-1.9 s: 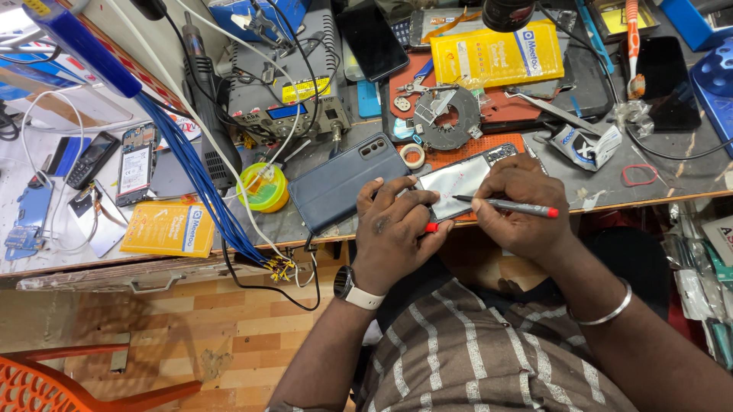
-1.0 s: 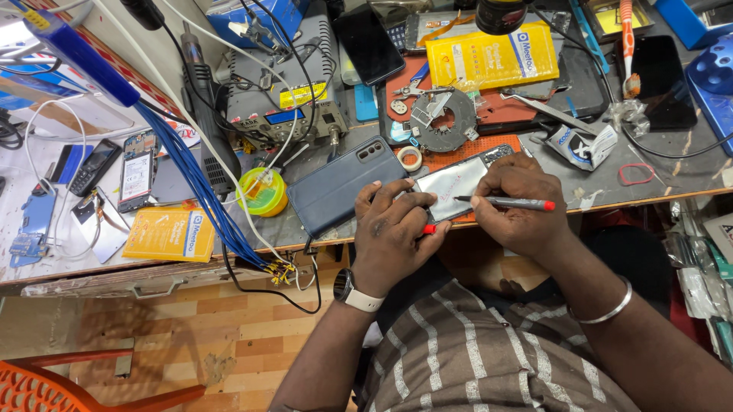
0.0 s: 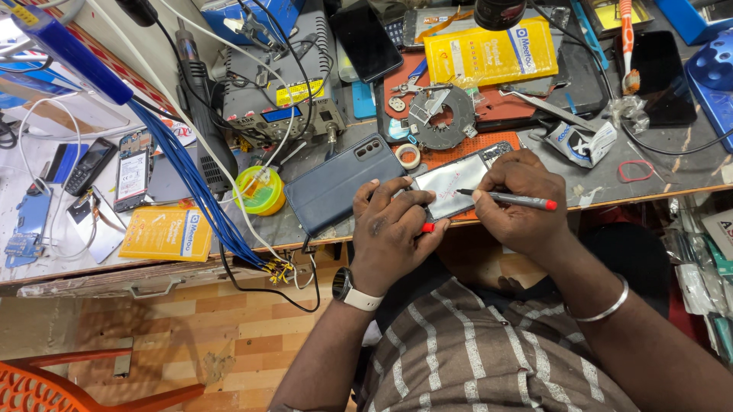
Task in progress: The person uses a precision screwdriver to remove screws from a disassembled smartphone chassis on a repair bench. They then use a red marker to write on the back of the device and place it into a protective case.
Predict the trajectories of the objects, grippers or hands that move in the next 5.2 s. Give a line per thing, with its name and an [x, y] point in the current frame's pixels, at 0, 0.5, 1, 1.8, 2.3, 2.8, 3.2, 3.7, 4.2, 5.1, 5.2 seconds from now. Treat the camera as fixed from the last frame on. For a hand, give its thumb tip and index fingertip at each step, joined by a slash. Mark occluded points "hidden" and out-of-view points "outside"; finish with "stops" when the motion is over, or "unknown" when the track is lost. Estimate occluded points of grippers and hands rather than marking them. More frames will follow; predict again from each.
red marker pen with grey barrel: [513, 199] [517, 196] [517, 193] [526, 210] [527, 225] [524, 202] [525, 200] [526, 194] [509, 242] [485, 287] [506, 270]
red marker cap: [428, 227] [429, 227] [428, 228] [428, 227] [427, 229] [428, 232] [428, 231] [428, 231] [429, 230] [449, 243] [452, 245]
right hand: [476, 195]/[485, 191] [480, 191]/[488, 189] [483, 186]/[492, 186] [481, 204]/[491, 202] [478, 215]/[484, 211] [485, 199]/[488, 194] [490, 196]/[491, 191] [490, 191]/[494, 185] [469, 240]/[469, 230] [444, 284]/[459, 264] [476, 267]/[485, 250]

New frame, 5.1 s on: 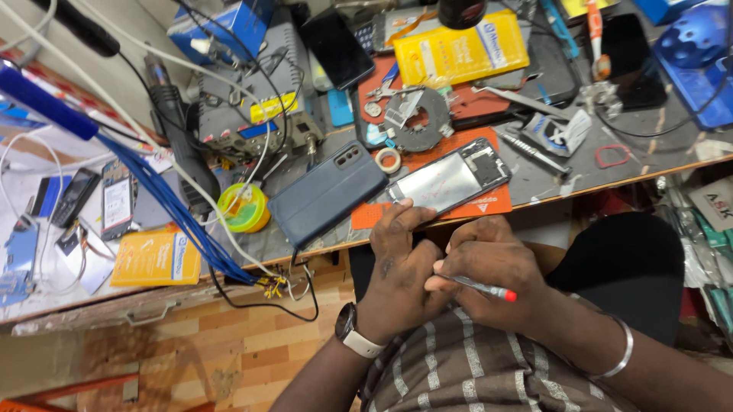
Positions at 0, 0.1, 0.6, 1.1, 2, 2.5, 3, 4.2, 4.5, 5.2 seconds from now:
red marker pen with grey barrel: [475, 285] [494, 267] [570, 155] [638, 53] stops
red marker cap: [438, 244] [440, 245] [542, 130] [643, 16] stops
black textured phone back cover: hidden hidden hidden hidden hidden hidden hidden [584, 24] [582, 108] [337, 199]
left hand: [464, 276]/[434, 252] [468, 272]/[436, 227] [422, 208]/[375, 162] [355, 208]/[316, 162] [379, 204]/[343, 165] [469, 137]/[449, 109] [422, 165]/[409, 160] [387, 181]/[376, 189] [421, 209]/[387, 186] [307, 224]/[317, 206]
right hand: [431, 288]/[443, 267] [460, 269]/[466, 252] [639, 94]/[707, 30] [552, 186]/[567, 166] [506, 272]/[508, 271] [486, 275]/[489, 269] [540, 30]/[560, 31] outside [584, 61]/[591, 54] [567, 142]/[601, 102]

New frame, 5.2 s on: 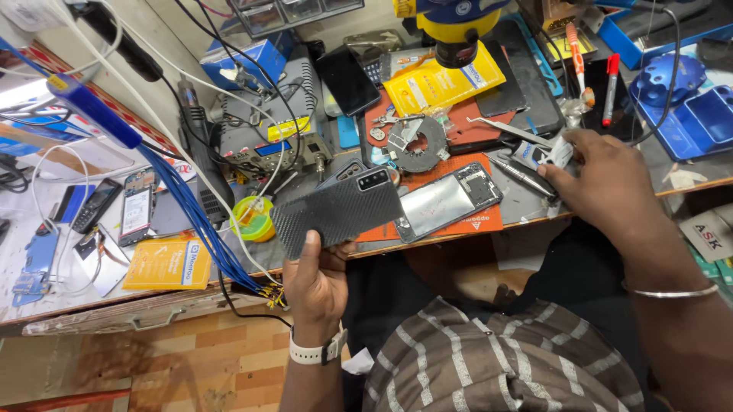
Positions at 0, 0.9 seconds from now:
black textured phone back cover: [338, 212] [328, 187]
crumpled silver and blue glue tube: [543, 154] [567, 153]
left hand: [310, 232]/[319, 217] [317, 206]/[325, 195]
right hand: [544, 170]/[574, 136] [576, 165]/[568, 168]

